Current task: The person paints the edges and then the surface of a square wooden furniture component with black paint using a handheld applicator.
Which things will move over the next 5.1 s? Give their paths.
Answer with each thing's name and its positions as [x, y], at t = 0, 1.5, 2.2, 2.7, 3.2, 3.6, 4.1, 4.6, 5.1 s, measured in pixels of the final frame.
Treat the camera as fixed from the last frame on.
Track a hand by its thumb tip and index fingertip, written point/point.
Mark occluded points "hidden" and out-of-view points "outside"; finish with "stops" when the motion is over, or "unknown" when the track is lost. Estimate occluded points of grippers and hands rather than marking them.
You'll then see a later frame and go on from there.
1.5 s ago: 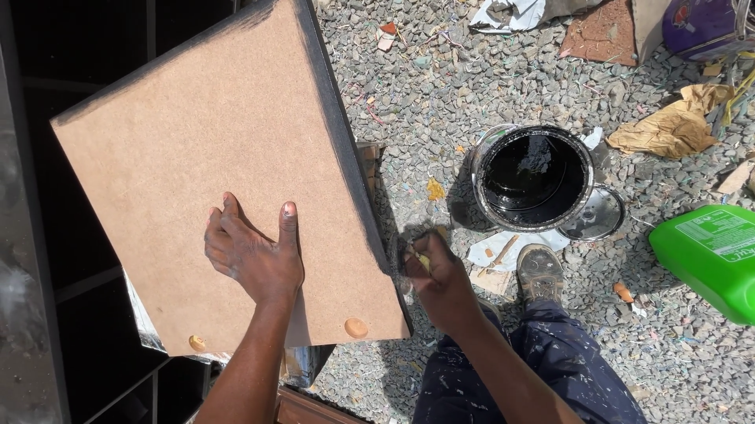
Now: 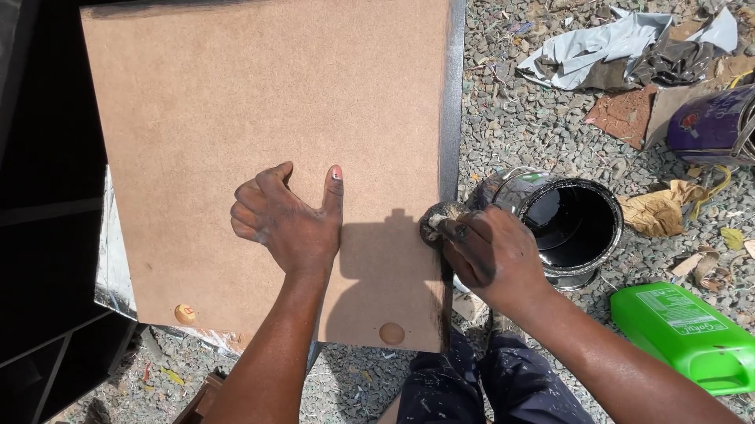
square wooden panel with black edges: [277, 171] [256, 168] [274, 182] [286, 188] [279, 170] [290, 155] [364, 148] [375, 162] [307, 220]
round black sponge applicator with yellow handle: [441, 225] [451, 310] [468, 203] outside [475, 210] [478, 349] [411, 382] [447, 346] [505, 237]
left hand: [337, 170]/[289, 172] [334, 169]/[290, 170] [337, 171]/[288, 172] [339, 173]/[288, 172] [336, 166]/[289, 167] [336, 167]/[291, 169] [313, 318]/[318, 324] [326, 339]/[359, 326] [403, 296]/[440, 276]
right hand: [450, 246]/[461, 237] [456, 284]/[435, 284] [474, 186]/[478, 194] outside [458, 196]/[444, 194] [479, 329]/[469, 323] [415, 388]/[398, 344] [448, 357]/[442, 324] [510, 256]/[500, 209]

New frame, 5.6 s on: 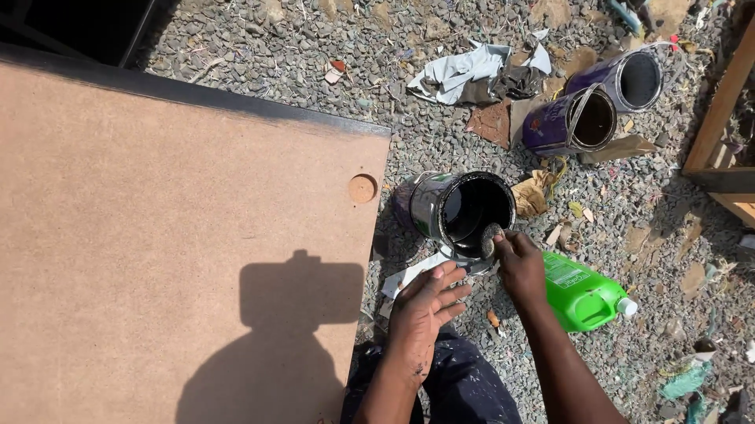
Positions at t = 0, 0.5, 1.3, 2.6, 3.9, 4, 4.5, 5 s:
square wooden panel with black edges: [165, 265] [165, 265] [165, 265] [120, 282] [102, 281] [103, 290] [95, 279] [91, 252]
round black sponge applicator with yellow handle: [492, 240] [467, 201] [453, 225] [458, 253] [353, 89] [356, 145] [366, 32] [346, 344]
left hand: [439, 272]/[454, 261] [458, 269]/[438, 253] [431, 248]/[439, 243] [358, 279]/[365, 243] [261, 174]/[169, 157] [264, 173]/[168, 156] [263, 172]/[167, 155] [282, 174]/[171, 152]
right hand: [496, 238]/[498, 243] [475, 207]/[470, 211] [455, 216]/[454, 217] [482, 244]/[458, 250] [360, 106]/[369, 106] [362, 144]/[371, 144] [379, 35]/[386, 33] [346, 335]/[356, 338]

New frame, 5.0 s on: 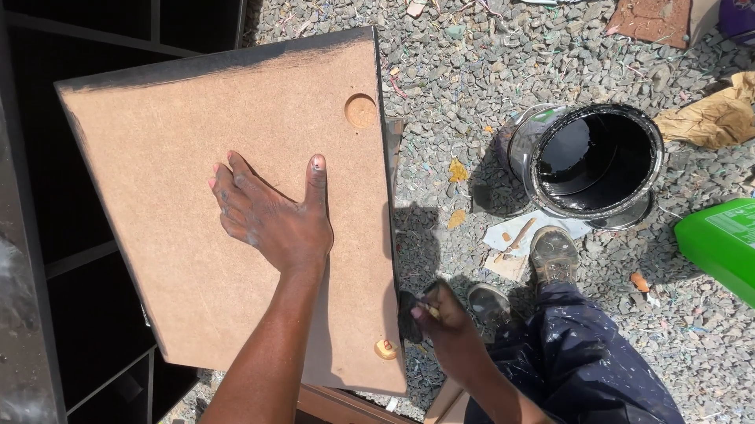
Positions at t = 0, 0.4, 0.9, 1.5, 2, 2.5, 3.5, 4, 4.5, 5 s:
square wooden panel with black edges: [242, 218] [241, 216] [241, 211] [250, 200] [254, 205] [244, 194] [276, 221] [273, 221] [261, 208] [261, 206]
round black sponge applicator with yellow handle: [412, 316] [412, 342] [447, 336] [482, 281] [444, 285] [439, 268] [386, 56] outside [437, 227] [475, 345]
left hand: [316, 163]/[228, 157] [316, 165]/[228, 162] [311, 164]/[226, 166] [329, 233]/[261, 209] [329, 225]/[265, 209] [328, 224]/[266, 209] [295, 147]/[224, 151] [297, 143]/[224, 146] [294, 137]/[227, 145] [291, 145]/[222, 150]
right hand: [411, 308]/[423, 310] [415, 335]/[424, 337] [450, 350]/[440, 339] [490, 279]/[491, 259] [451, 287]/[457, 287] [453, 281]/[449, 276] [396, 50]/[408, 49] outside [431, 211]/[410, 219] [480, 349]/[467, 337]

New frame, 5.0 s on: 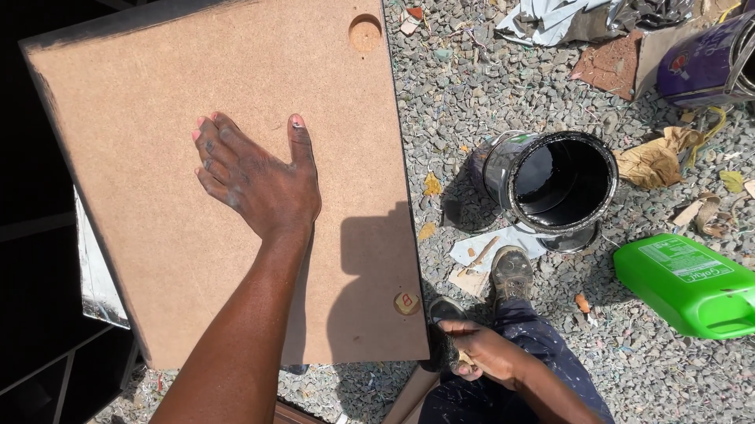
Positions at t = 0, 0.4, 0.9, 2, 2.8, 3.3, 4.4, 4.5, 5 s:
square wooden panel with black edges: [236, 188] [240, 182] [251, 192] [244, 187] [248, 198] [239, 193] [249, 172] [250, 179] [248, 240]
round black sponge applicator with yellow handle: [441, 347] [442, 251] [396, 81] [453, 194] [448, 137] [405, 89] [459, 373] [470, 368] [443, 403]
left hand: [294, 119]/[215, 115] [291, 119]/[211, 117] [294, 123]/[211, 116] [294, 117]/[214, 114] [295, 120]/[217, 117] [296, 120]/[215, 113] [290, 124]/[223, 117] [289, 150]/[243, 135] [251, 400]/[292, 335]
right hand: [446, 351]/[433, 339] [456, 265]/[455, 239] [425, 99]/[420, 77] [467, 198]/[463, 181] [462, 139]/[451, 124] [394, 67]/[382, 78] [464, 354]/[460, 356] [480, 356]/[468, 350] [459, 383]/[429, 362]

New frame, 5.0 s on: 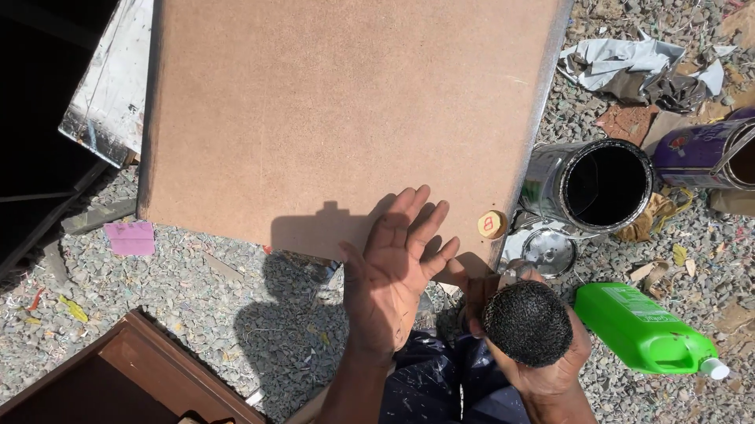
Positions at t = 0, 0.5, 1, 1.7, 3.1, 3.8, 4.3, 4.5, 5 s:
square wooden panel with black edges: [348, 100] [346, 106] [346, 115] [349, 120] [302, 149] [343, 124] stops
round black sponge applicator with yellow handle: [527, 323] [544, 299] [541, 290] [512, 300] [591, 216] [592, 181] [583, 187] [591, 185] [582, 207]
left hand: [347, 247]/[407, 196] [337, 266]/[425, 222] [348, 255]/[442, 229] [350, 269]/[450, 238] [461, 250]/[469, 235] [594, 220]/[573, 213] [581, 220]/[553, 211] [574, 214]/[554, 207] [553, 203]/[555, 206]
right hand: [557, 301]/[516, 281] [578, 294]/[516, 281] [569, 291]/[507, 262] [530, 293]/[496, 293] [629, 183]/[585, 184] [594, 187]/[596, 181] [590, 187]/[584, 188] [594, 175]/[606, 185] [582, 191]/[583, 197]

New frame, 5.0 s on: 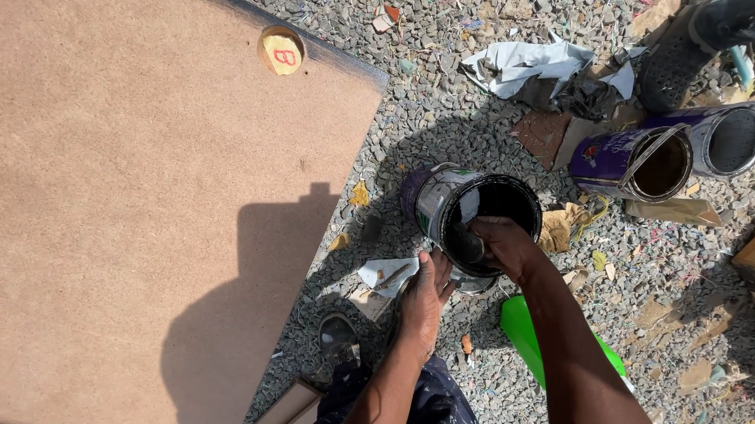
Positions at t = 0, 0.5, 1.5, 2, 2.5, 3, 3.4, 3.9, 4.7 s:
square wooden panel with black edges: [136, 194] [136, 194] [51, 187] [50, 194] [45, 190] [50, 161] [40, 173] [82, 158] [89, 151]
round black sponge applicator with yellow handle: [467, 245] [462, 250] [368, 201] [376, 119] [404, 52] [256, 400] [334, 280] [344, 275] [309, 352]
left hand: [419, 256]/[437, 247] [404, 255]/[430, 251] [130, 72]/[2, 24] [140, 81]/[2, 28] [134, 68]/outside [139, 58]/[12, 20] [121, 65]/outside [166, 56]/[30, 8] [176, 107]/[43, 46]
right hand: [468, 227]/[467, 234] [471, 232]/[468, 239] [371, 220]/[378, 206] [371, 146]/[382, 149] [408, 62]/[423, 69] [276, 377]/[281, 384] [331, 296]/[327, 293] [351, 291]/[342, 285] [321, 344]/[327, 354]

